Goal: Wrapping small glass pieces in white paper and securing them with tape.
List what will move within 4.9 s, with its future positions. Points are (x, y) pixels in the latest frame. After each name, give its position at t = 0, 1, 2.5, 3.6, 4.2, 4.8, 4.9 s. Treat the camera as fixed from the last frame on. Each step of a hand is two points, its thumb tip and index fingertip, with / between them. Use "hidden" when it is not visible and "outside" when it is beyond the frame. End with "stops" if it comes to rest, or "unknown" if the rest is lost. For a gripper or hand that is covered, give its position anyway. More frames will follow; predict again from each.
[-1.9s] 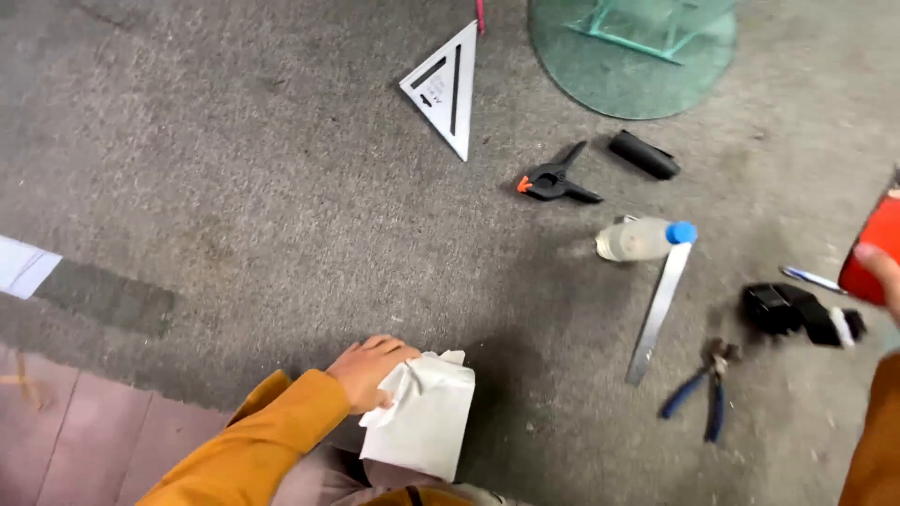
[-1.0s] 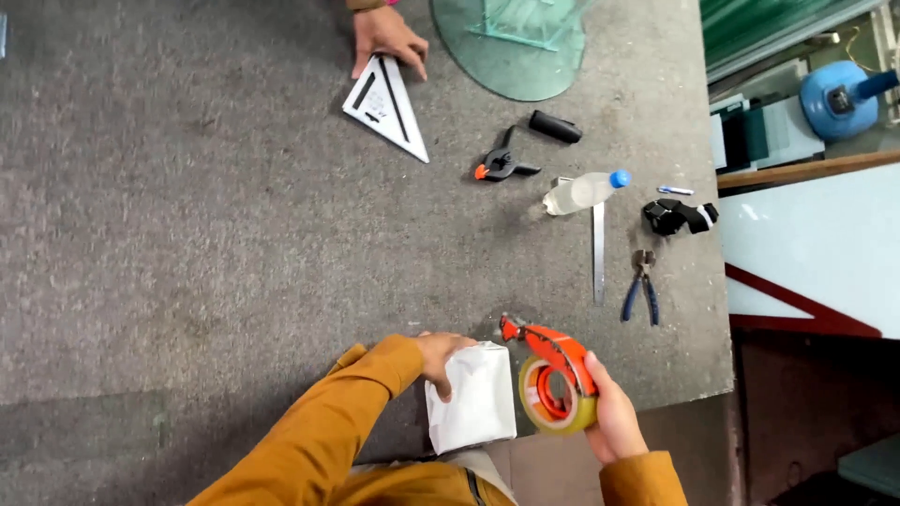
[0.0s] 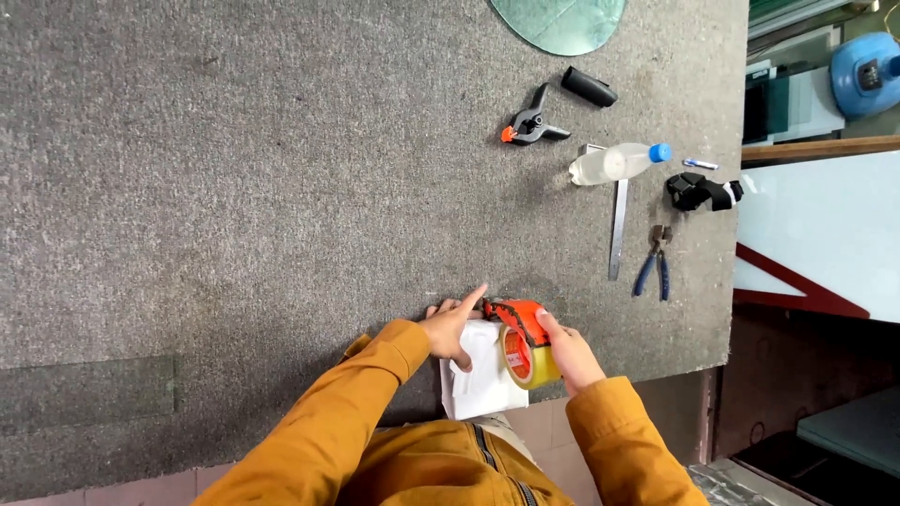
white paper-wrapped package: (482, 372) (474, 378) (489, 369) (490, 361) (508, 344) (524, 315) (525, 310)
orange packing tape dispenser: (525, 337) (527, 359) (493, 485) (490, 458) (513, 427) (545, 365) (546, 362)
left hand: (470, 373)/(481, 288) (461, 370)/(484, 317) (479, 354)/(497, 316) (464, 414)/(527, 352) (496, 376)/(515, 302) (487, 351)/(524, 293) (488, 340)/(526, 292)
right hand: (515, 306)/(531, 332) (542, 330)/(525, 359) (499, 503)/outside (497, 474)/(498, 491) (519, 445)/(535, 480) (549, 372)/(567, 410) (549, 373)/(565, 411)

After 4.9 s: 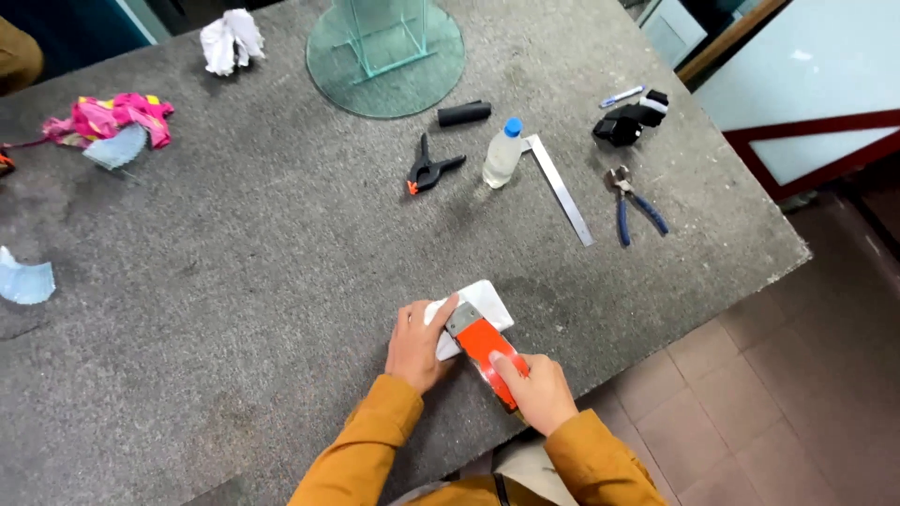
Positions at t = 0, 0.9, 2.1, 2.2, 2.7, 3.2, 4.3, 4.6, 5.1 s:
white paper-wrapped package: (468, 316) (452, 297) (428, 275) (429, 270) (422, 263) (416, 256) (391, 219) (393, 222) (392, 209)
orange packing tape dispenser: (487, 351) (480, 357) (472, 375) (470, 370) (462, 347) (464, 323) (434, 283) (431, 255) (477, 310)
left hand: (453, 358)/(455, 300) (433, 319)/(434, 267) (401, 261)/(386, 243) (400, 258)/(378, 233) (450, 305)/(471, 287) (444, 271)/(461, 254) (417, 227)/(395, 172) (410, 232)/(398, 173) (402, 239)/(403, 168)
right hand: (495, 360)/(528, 388) (488, 370)/(510, 393) (474, 381)/(483, 407) (475, 376)/(490, 404) (458, 347)/(472, 368) (464, 324)/(477, 346) (427, 275)/(447, 302) (415, 237)/(450, 255) (462, 308)/(493, 319)

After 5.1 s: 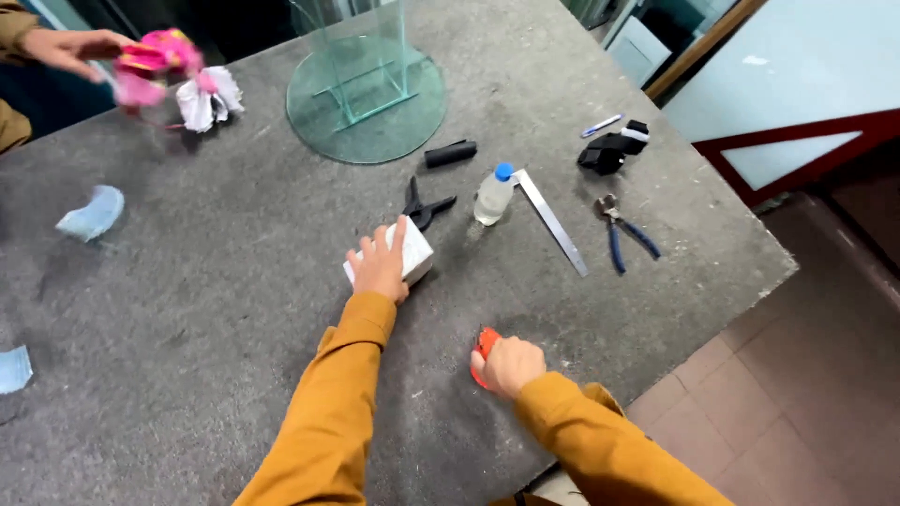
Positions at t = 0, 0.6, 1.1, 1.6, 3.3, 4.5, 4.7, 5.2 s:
white paper-wrapped package: (392, 260) (408, 295) (372, 442) (366, 470) (361, 479) (376, 454) (378, 451) (370, 469)
orange packing tape dispenser: (487, 354) (495, 348) (509, 348) (517, 356) (468, 492) (450, 482) (447, 487) (440, 500)
left hand: (404, 288)/(400, 218) (414, 304)/(386, 244) (359, 450)/(314, 454) outside/(364, 493) (311, 461)/(316, 461) (331, 430)/(334, 433) (327, 431)/(311, 442) (335, 481)/(335, 468)
right hand: (472, 354)/(503, 362) (493, 334)/(510, 348) (507, 331)/(521, 351) (504, 332)/(534, 358) (489, 503)/outside (463, 480)/(499, 492) (458, 484)/(495, 496) (453, 495)/outside

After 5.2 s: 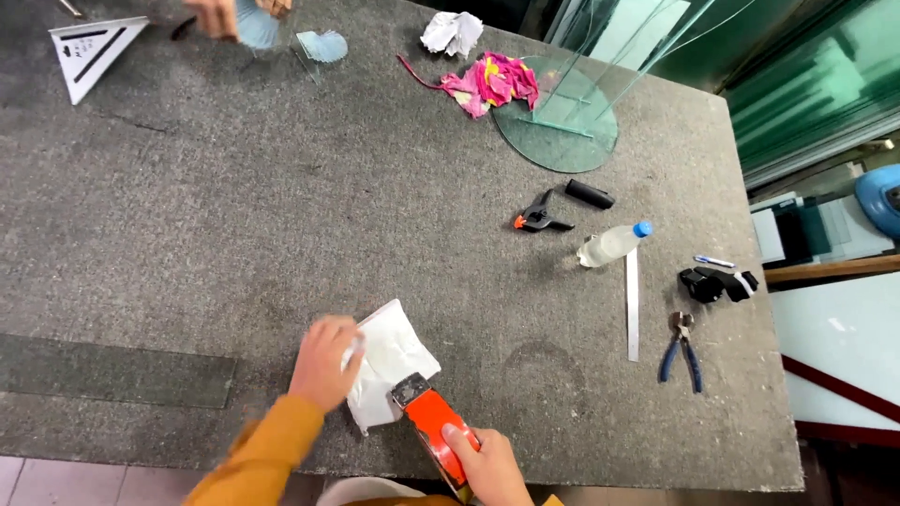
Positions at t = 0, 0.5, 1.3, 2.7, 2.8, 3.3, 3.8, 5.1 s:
white paper-wrapped package: (388, 364) (385, 354) (386, 355) (374, 325) (372, 319) (353, 293) (351, 272) (337, 264)
orange packing tape dispenser: (436, 424) (441, 427) (445, 455) (420, 413) (412, 402) (372, 329) (353, 291) (374, 350)
left hand: (359, 351)/(363, 343) (392, 401)/(391, 402) (399, 404)/(379, 406) (374, 373)/(369, 305) (364, 365)/(367, 301) (341, 341)/(331, 277) (339, 314)/(309, 261) (324, 281)/(298, 235)
right hand: (449, 428)/(475, 460) (452, 427)/(471, 463) (455, 464)/(481, 489) (428, 419)/(452, 449) (419, 407)/(444, 439) (380, 329)/(403, 366) (356, 291)/(377, 328) (376, 351)/(393, 383)

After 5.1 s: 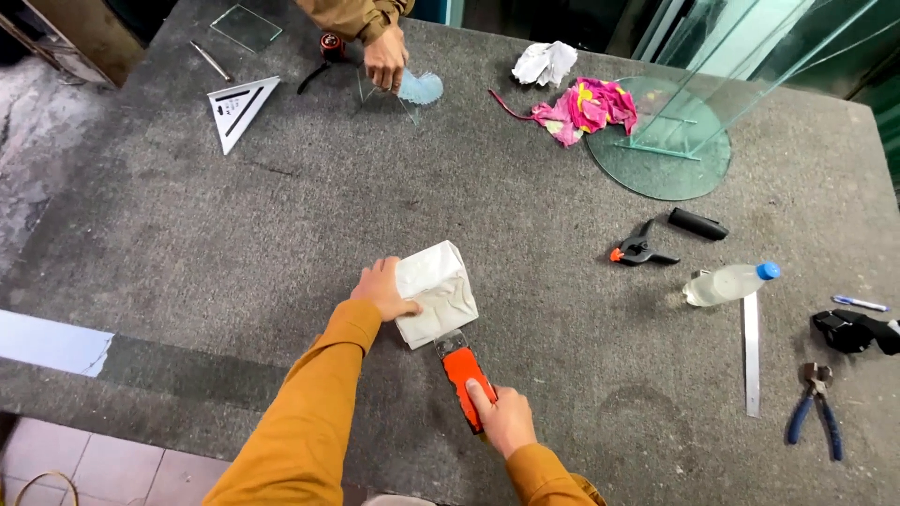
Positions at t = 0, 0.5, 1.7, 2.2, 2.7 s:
white paper-wrapped package: (433, 294) (424, 280) (414, 266) (404, 235) (382, 198)
orange packing tape dispenser: (467, 381) (452, 349) (458, 353) (445, 303) (494, 344)
left hand: (421, 310)/(399, 265) (403, 278)/(388, 246) (409, 301)/(429, 247) (384, 225)/(389, 211) (329, 200)/(340, 170)
right hand: (469, 382)/(484, 415) (457, 348)/(468, 380) (463, 355)/(481, 387) (443, 293)/(468, 327) (505, 350)/(520, 376)

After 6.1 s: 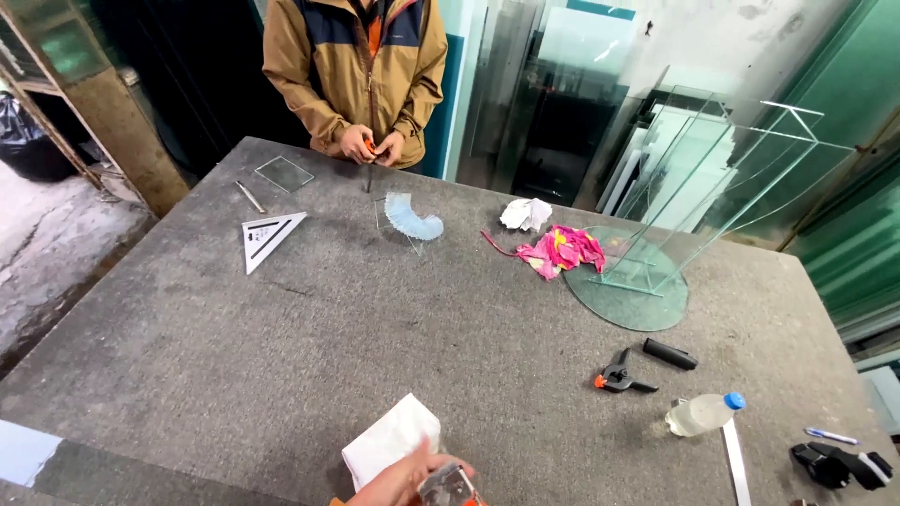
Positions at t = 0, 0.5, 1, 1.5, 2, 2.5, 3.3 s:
left hand: (443, 480)/(469, 480) (425, 471)/(428, 482) (363, 424)/(369, 434) (372, 403)/(374, 407) (375, 402)/(376, 407) (389, 428)/(384, 431) (433, 442)/(407, 403)

